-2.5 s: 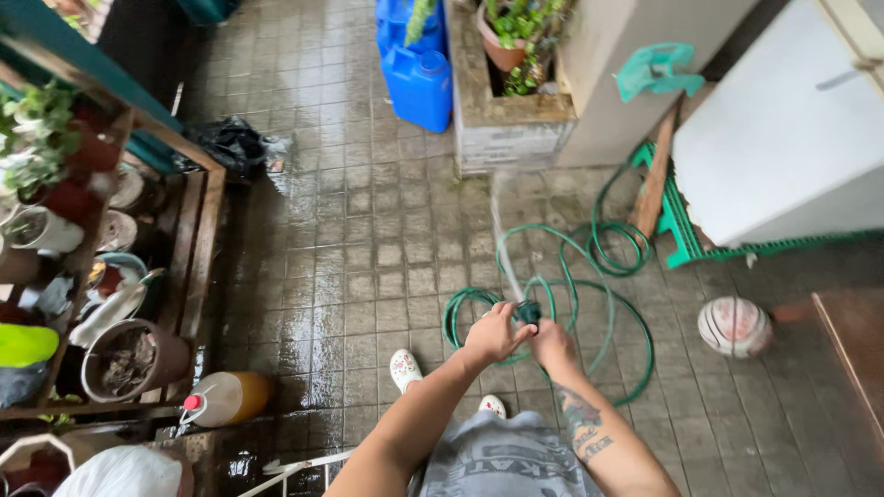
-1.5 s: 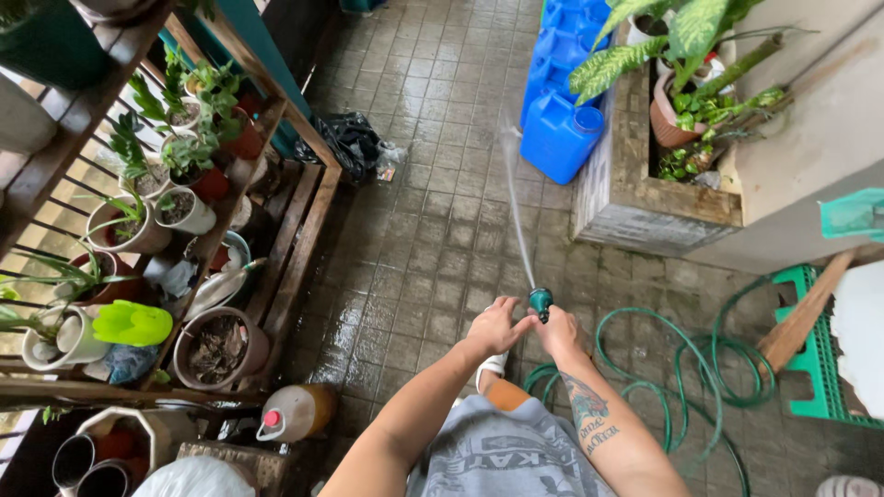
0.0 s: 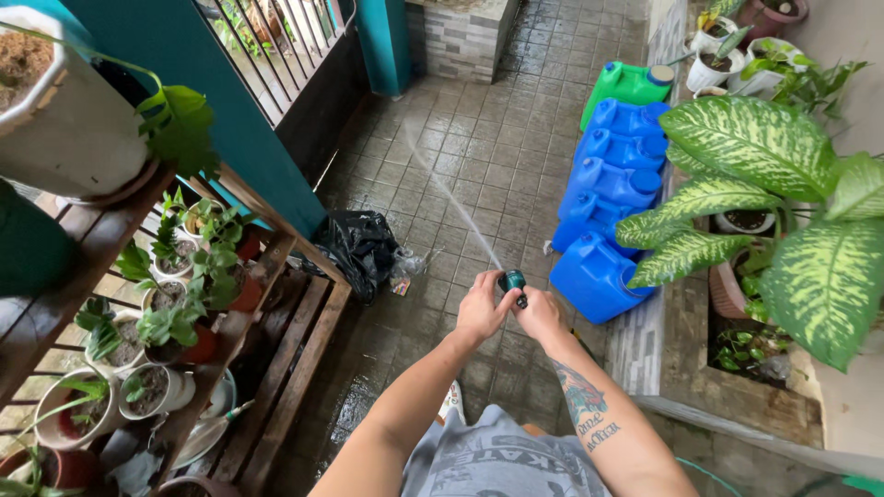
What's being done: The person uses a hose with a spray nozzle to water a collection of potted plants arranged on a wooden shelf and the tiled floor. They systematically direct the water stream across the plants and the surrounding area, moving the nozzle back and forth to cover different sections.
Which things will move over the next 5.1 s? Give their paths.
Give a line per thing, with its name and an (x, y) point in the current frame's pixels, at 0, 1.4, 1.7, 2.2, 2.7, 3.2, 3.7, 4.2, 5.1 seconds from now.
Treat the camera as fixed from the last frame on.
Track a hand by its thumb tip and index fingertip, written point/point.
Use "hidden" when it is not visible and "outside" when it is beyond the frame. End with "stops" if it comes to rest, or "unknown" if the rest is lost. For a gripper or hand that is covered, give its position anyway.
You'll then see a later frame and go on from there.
green garden hose with teal spray nozzle: (512, 283) (492, 241) (464, 260) (374, 339) (311, 483) outside outside outside outside
left hand: (518, 291)/(502, 273) (500, 245)/(483, 243) (469, 265)/(454, 265) (377, 353)/(368, 361) (316, 495)/(335, 486) outside outside outside (306, 496)/outside
right hand: (509, 300)/(520, 299) (493, 258)/(504, 255) (464, 277)/(475, 272) (384, 354)/(392, 346) outside/(335, 480) outside outside outside (315, 488)/(318, 477)

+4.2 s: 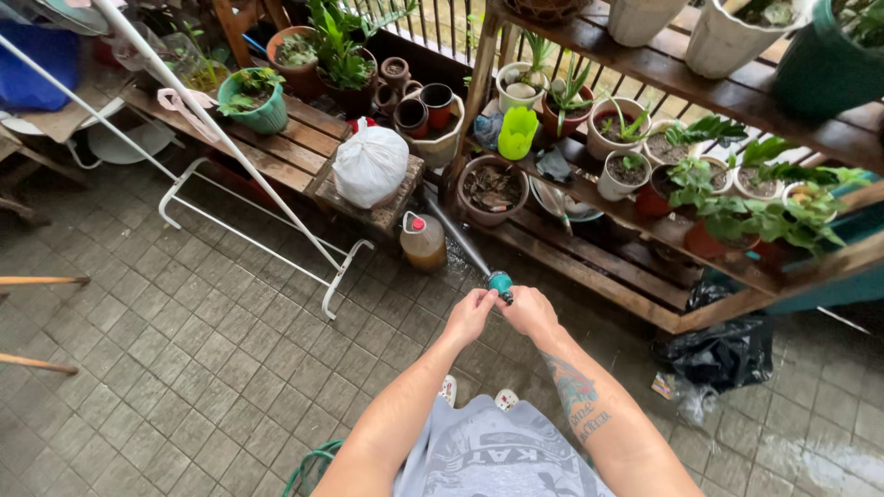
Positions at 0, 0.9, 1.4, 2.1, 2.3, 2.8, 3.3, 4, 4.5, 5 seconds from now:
green garden hose with teal spray nozzle: (500, 283) (512, 296) (516, 295) (518, 299) (521, 304) (518, 307) (503, 298) (450, 300) (329, 315) (282, 296)
left hand: (493, 292)/(488, 295) (512, 308)/(495, 296) (515, 309)/(500, 294) (516, 310)/(501, 299) (520, 314)/(506, 306) (518, 316)/(505, 312) (503, 308)/(490, 302) (448, 310)/(440, 307) (326, 326)/(323, 323) (262, 335)/(263, 328)
right hand: (493, 299)/(509, 304) (517, 315)/(523, 317) (520, 314)/(525, 314) (520, 318)/(530, 319) (521, 322)/(532, 325) (518, 325)/(531, 327) (502, 315)/(514, 318) (452, 318)/(467, 319) (332, 333)/(350, 334) (274, 314)/(302, 307)

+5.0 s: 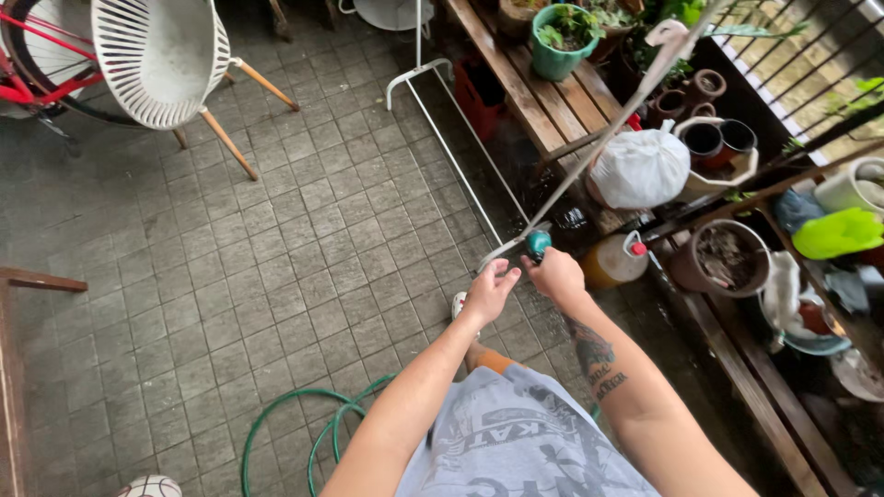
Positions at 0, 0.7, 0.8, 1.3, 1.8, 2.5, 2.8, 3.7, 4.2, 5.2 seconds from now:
green garden hose with teal spray nozzle: (537, 244) (513, 203) (492, 199) (399, 149) (354, 106) (276, 32) (271, 38) (288, 38) (232, 54) (185, 57)
left hand: (517, 271)/(503, 260) (476, 202)/(468, 201) (465, 195)/(457, 195) (373, 152)/(370, 156) (339, 116)/(340, 122) (271, 25)/(268, 30) (272, 29)/(269, 40) (277, 37)/(285, 35) (225, 61)/(240, 55) (178, 66)/(195, 59)
right hand: (524, 256)/(545, 263) (497, 211)/(513, 222) (482, 207)/(497, 220) (391, 156)/(408, 166) (345, 114)/(361, 124) (267, 41)/(282, 51) (257, 40)/(272, 48) (282, 47)/(288, 63) (216, 58)/(226, 76) (166, 64)/(177, 80)

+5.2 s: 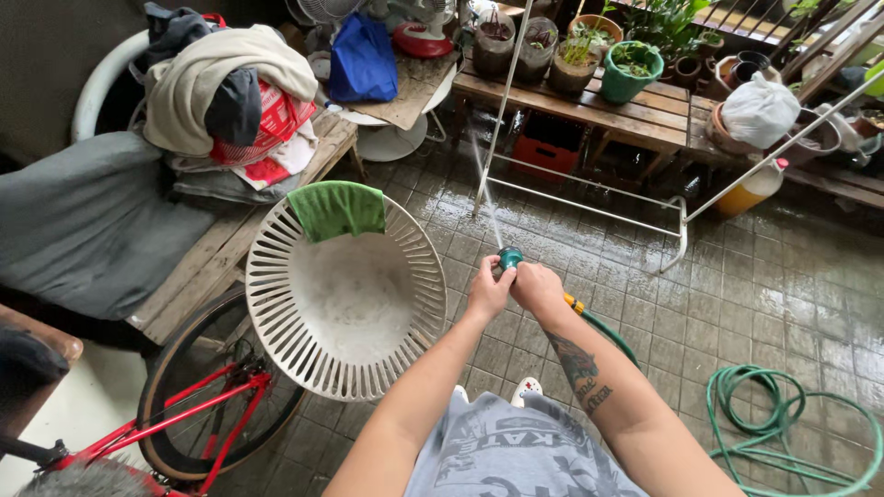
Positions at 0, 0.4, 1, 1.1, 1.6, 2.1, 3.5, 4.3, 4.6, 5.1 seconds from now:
green garden hose with teal spray nozzle: (510, 258) (508, 272) (534, 286) (531, 278) (524, 260) (550, 284) (668, 344) (706, 286) (711, 279) (739, 268)
left hand: (514, 270)/(498, 258) (514, 283)/(496, 269) (537, 296)/(521, 281) (533, 290)/(520, 276) (523, 272)/(512, 258) (551, 298)/(538, 279) (671, 360)/(650, 338) (710, 304)/(688, 283) (716, 289)/(697, 272) (741, 279)/(729, 259)
right hand: (512, 275)/(521, 282) (510, 288)/(517, 294) (534, 302)/(542, 310) (530, 295)/(540, 303) (522, 278)/(531, 286) (550, 303)/(557, 308) (659, 362)/(667, 366) (697, 306)/(695, 302) (700, 297)/(704, 298) (727, 282)/(728, 288)

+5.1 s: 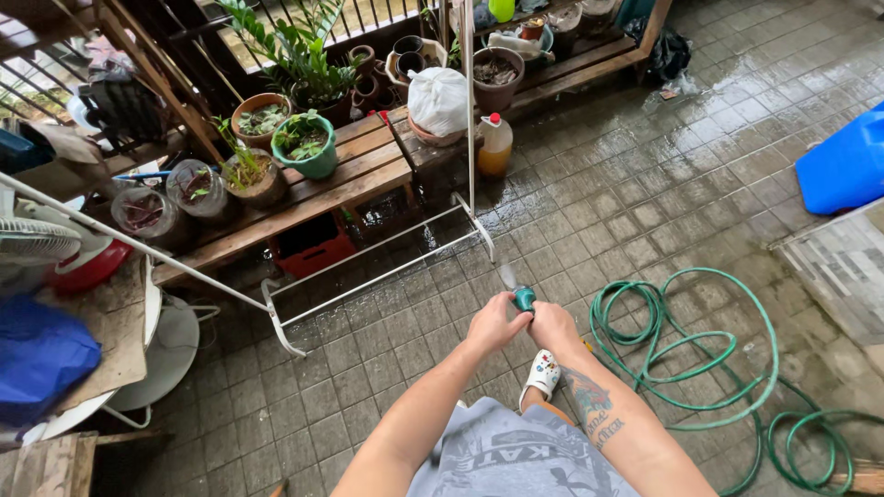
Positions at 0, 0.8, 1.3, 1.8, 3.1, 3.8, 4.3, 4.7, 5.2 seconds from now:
green garden hose with teal spray nozzle: (524, 298) (588, 241) (609, 225) (603, 152) (644, 84) (647, 69) (636, 77) (649, 70) (614, 85)
left hand: (529, 318)/(511, 297) (584, 257)/(570, 240) (607, 225)/(618, 201) (595, 159)/(608, 129) (633, 72)/(633, 86) (598, 77)/(596, 85) (589, 78)/(589, 80) (634, 81)/(629, 102) (625, 84)/(624, 94)
right hand: (525, 316)/(531, 316) (581, 253)/(590, 263) (606, 234)/(605, 232) (596, 159)/(598, 152) (651, 78)/(652, 91) (649, 73)/(653, 86) (637, 83)/(641, 94) (646, 78)/(654, 81) (640, 77)/(637, 77)

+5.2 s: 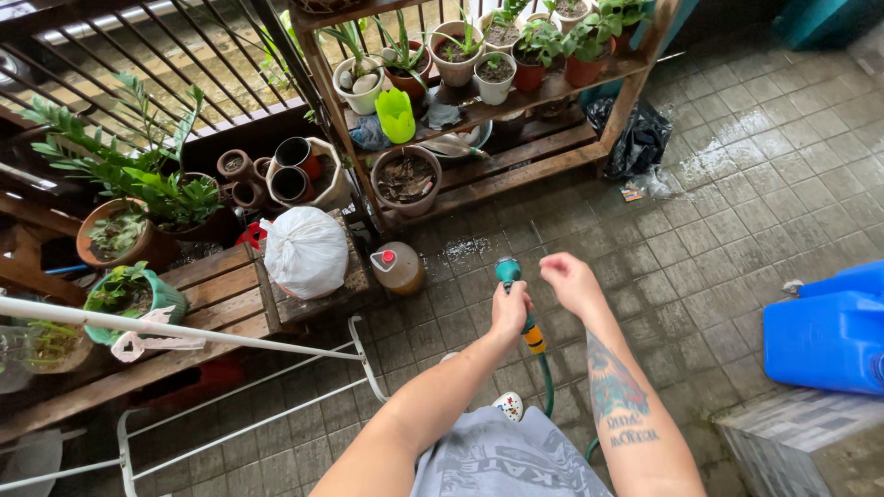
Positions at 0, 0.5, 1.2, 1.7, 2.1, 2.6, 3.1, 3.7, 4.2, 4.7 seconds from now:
green garden hose with teal spray nozzle: (510, 275) (532, 300) (522, 292) (547, 283) (556, 299) (540, 304) (542, 307) (580, 316) (620, 331) (635, 306)
left hand: (523, 281)/(524, 287) (547, 311)/(546, 320) (541, 296)/(539, 305) (552, 280)/(568, 299) (528, 263)/(534, 279) (512, 251)/(506, 256) (507, 253)/(498, 250) (562, 272)/(559, 272) (587, 296)/(577, 279) (596, 276)/(590, 262)
right hand: (544, 273)/(542, 268) (521, 240)/(520, 248) (537, 247)/(538, 247) (545, 310)/(555, 288) (549, 315)/(564, 313) (535, 317)/(550, 317) (535, 326)/(552, 325) (572, 330)/(588, 333) (606, 340)/(624, 350) (622, 310)/(635, 323)

